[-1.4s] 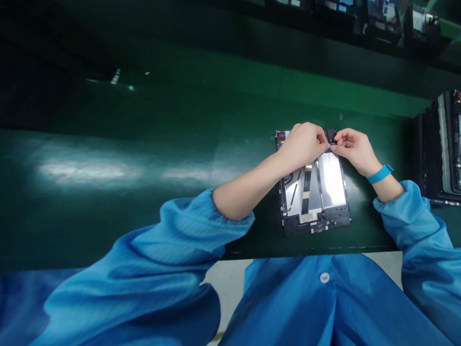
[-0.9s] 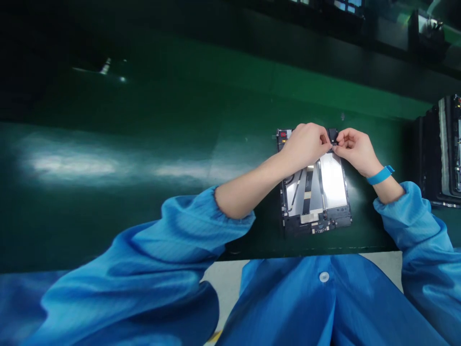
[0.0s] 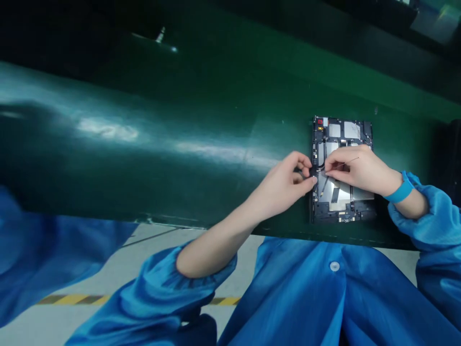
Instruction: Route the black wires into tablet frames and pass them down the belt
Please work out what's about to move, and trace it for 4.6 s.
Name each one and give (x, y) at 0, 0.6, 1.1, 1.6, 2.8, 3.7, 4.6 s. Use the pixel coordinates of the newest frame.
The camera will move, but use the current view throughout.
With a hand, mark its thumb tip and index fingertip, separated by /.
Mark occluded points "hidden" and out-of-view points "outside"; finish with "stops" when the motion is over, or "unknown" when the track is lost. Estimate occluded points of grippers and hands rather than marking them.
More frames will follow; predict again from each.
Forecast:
open tablet frame with silver plate: (343, 170) (343, 170) (343, 170) (343, 170) (343, 170) (347, 171) (229, 95)
thin black wire: (324, 171) (321, 167) (317, 168) (317, 165) (315, 140) hidden hidden
left hand: (314, 178)/(307, 166) (321, 187)/(307, 177) (317, 189)/(308, 179) (316, 174)/(307, 168) (311, 160)/(306, 145) (320, 135)/(310, 132) (350, 109)/(357, 95)
right hand: (327, 170)/(327, 175) (323, 163)/(321, 169) (317, 162)/(316, 168) (318, 157)/(313, 164) (320, 133)/(316, 131) (358, 143)/(360, 127) outside

